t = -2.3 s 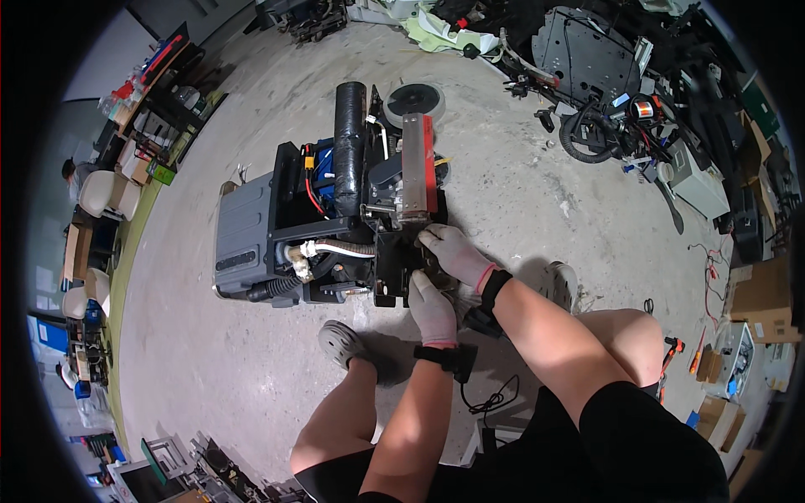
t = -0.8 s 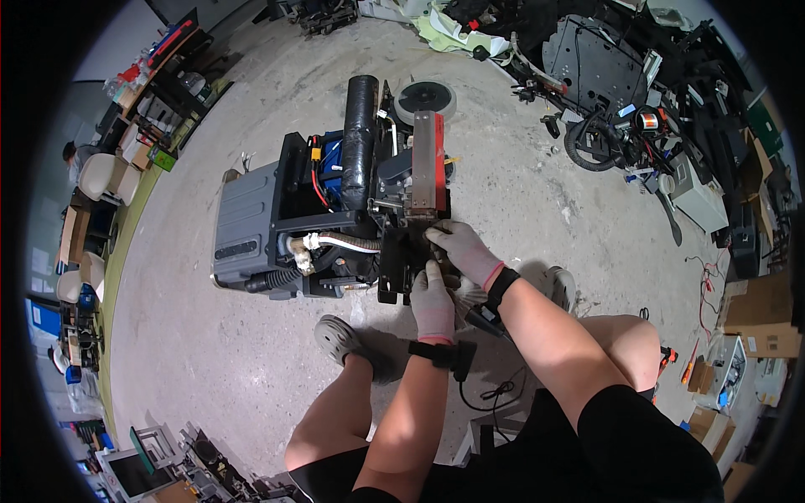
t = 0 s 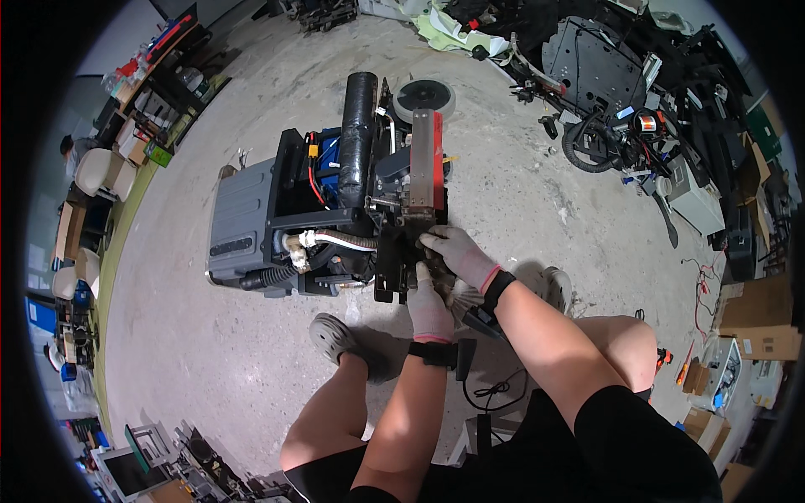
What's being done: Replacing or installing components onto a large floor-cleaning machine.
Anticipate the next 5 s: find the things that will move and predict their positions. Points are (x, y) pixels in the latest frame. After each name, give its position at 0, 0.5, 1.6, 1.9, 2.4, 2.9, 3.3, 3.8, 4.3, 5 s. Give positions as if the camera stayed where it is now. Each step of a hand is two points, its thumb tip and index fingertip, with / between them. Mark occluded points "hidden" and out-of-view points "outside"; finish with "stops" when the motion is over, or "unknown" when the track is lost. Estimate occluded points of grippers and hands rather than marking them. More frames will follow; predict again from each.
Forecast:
left hand: (419, 263)/(434, 266) (426, 278)/(427, 275) (392, 300)/(395, 285) (407, 293)/(411, 309) (415, 282)/(423, 279) (436, 272)/(438, 263) (407, 259)/(400, 254) (437, 269)/(447, 273) (411, 265)/(422, 271) (410, 266)/(417, 273)
right hand: (423, 237)/(420, 245) (424, 239)/(424, 245) (593, 382)/(591, 383) (681, 420)/(675, 412) (685, 319)/(676, 316) (450, 239)/(458, 251) (405, 242)/(401, 248) (412, 237)/(417, 240) stops

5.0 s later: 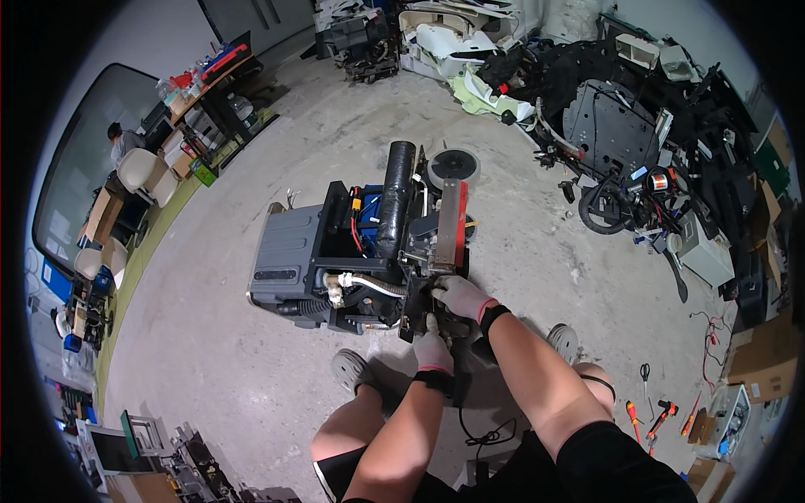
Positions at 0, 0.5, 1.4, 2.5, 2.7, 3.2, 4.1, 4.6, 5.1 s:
left hand: (430, 313)/(436, 320) (428, 312)/(432, 312) (420, 317)/(414, 311) (425, 310)/(430, 309) (429, 309)/(442, 312) (434, 313)/(443, 317) (433, 309)/(448, 310) (433, 312)/(445, 317) (433, 318)/(443, 325)
right hand: (433, 293)/(436, 292) (431, 290)/(430, 295) (414, 305)/(419, 305) (431, 305)/(430, 304) (434, 303)/(433, 303) (432, 298)/(431, 298) (431, 298)/(430, 297) (437, 278)/(430, 278) (440, 280)/(433, 280)

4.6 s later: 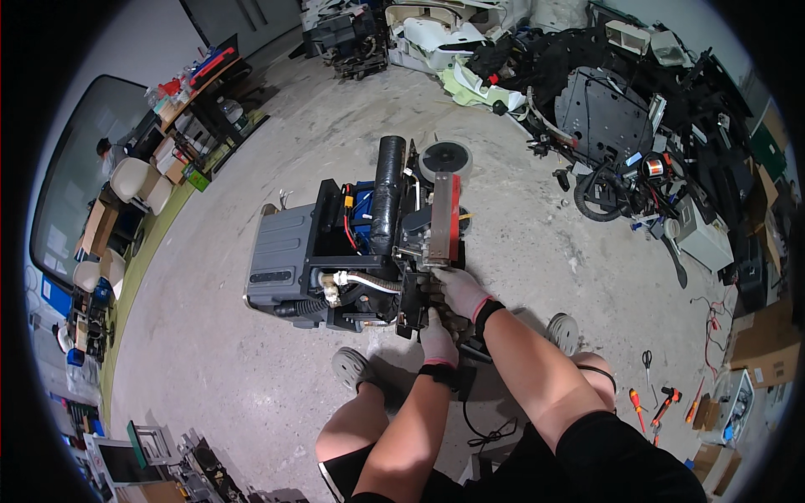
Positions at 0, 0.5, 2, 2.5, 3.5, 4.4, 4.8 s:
metal plate with red rubber strip: (445, 219) (445, 219) (445, 219) (445, 219) (470, 193) (622, 358) (620, 377)
left hand: (431, 307)/(443, 311) (431, 312)/(442, 319) (457, 314)/(462, 332) (476, 365)/(475, 358) (433, 345)/(442, 350) (407, 320)/(422, 331) (402, 315)/(415, 324)
right hand: (433, 272)/(426, 273) (436, 274)/(429, 274) (660, 428)/(657, 430) (620, 313)/(618, 304) (479, 203)/(477, 188) (637, 354)/(638, 358) (630, 362)/(634, 362)

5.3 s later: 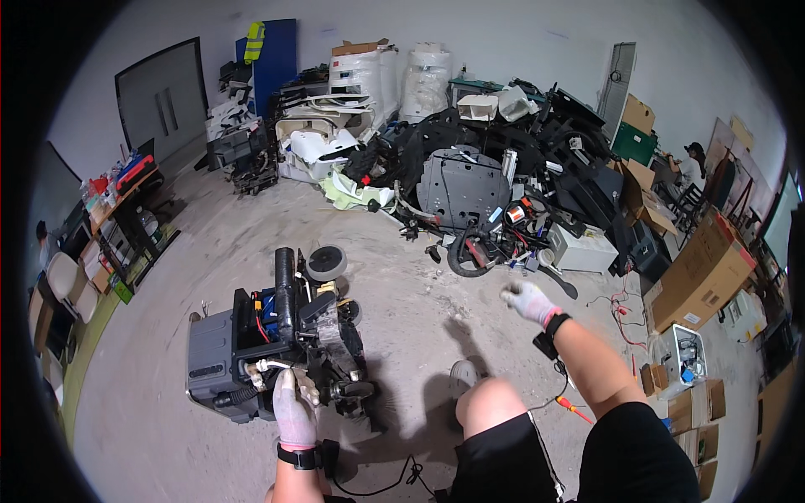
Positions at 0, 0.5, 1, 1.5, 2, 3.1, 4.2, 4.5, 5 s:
left hand: (287, 370)/(298, 373) (278, 370)/(295, 368) (250, 369)/(260, 366) (243, 377)/(250, 376) (228, 382)/(237, 379) (342, 396)/(351, 400) (362, 386)/(362, 386) (357, 390)/(356, 392) (361, 393)/(358, 394)
right hand: (504, 295)/(507, 294) (564, 361)/(566, 361) (555, 438)/(555, 445) (555, 444)/(555, 455) (568, 444)/(568, 459) (374, 369)/(378, 361) (380, 391)/(381, 385) (376, 392)/(372, 385) (383, 387)/(369, 381)

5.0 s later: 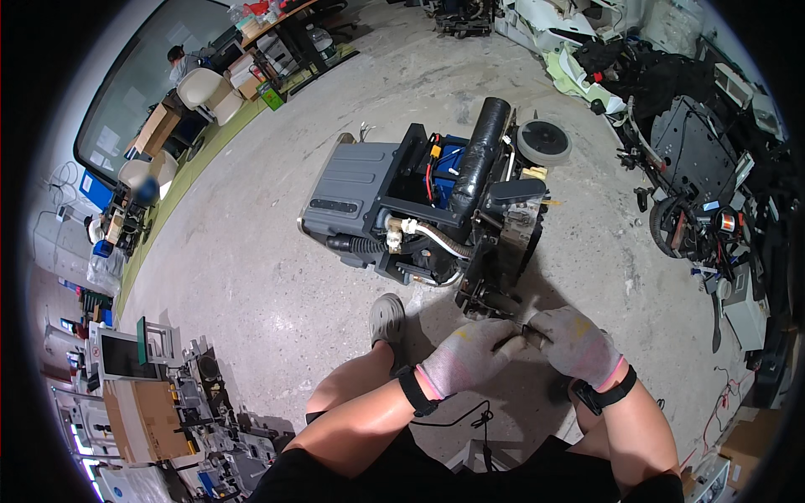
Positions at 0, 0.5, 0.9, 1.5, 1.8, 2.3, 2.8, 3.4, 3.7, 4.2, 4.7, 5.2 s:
thin black hex key: (523, 328) (526, 330) (539, 313) hidden hidden hidden hidden hidden hidden hidden hidden hidden
left hand: (519, 343)/(512, 337) (522, 345)/(515, 338) (496, 315)/(495, 305) (448, 261)/(440, 247) (436, 262)/(434, 247) (285, 261)/(300, 241) (300, 424)/(308, 419) outside outside (260, 328)/(276, 325) (399, 295)/(411, 303) (466, 294)/(461, 297)
right hand: (542, 343)/(532, 325) (542, 341)/(533, 333) (540, 335)/(539, 324) (658, 432)/(653, 434) (615, 493)/(609, 493) (689, 448)/(683, 445) (723, 340)/(710, 328) (699, 416)/(688, 402) (718, 412)/(704, 401) (721, 347)/(725, 333) (466, 284)/(490, 292) (473, 295)/(477, 288)

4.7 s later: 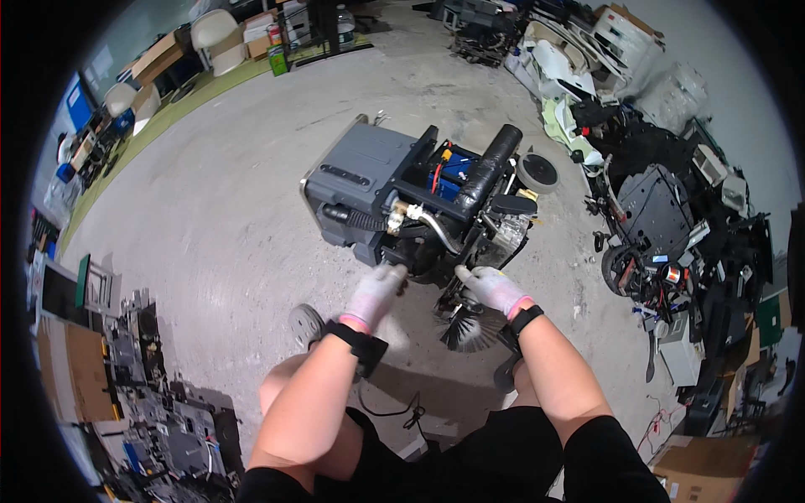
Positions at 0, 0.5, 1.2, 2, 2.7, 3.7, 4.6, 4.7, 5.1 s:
floor-cleaning machine with gray tank: (418, 199) (414, 204) (421, 236) (422, 232) (417, 239) (403, 258) (403, 252) (398, 252) (392, 254)
left hand: (400, 268)/(406, 279) (451, 283)/(444, 286) (499, 336)/(488, 337) (392, 258)/(387, 253) (317, 231)/(296, 235) (323, 330)/(324, 342) (355, 312)/(345, 276) stops
right hand: (460, 271)/(472, 285) (456, 286)/(456, 281) (508, 319)/(511, 329) (479, 260)/(490, 232) (496, 283)/(521, 256) (499, 292)/(516, 258) (440, 277)/(443, 261) (436, 277)/(438, 263) (387, 312)/(384, 318)

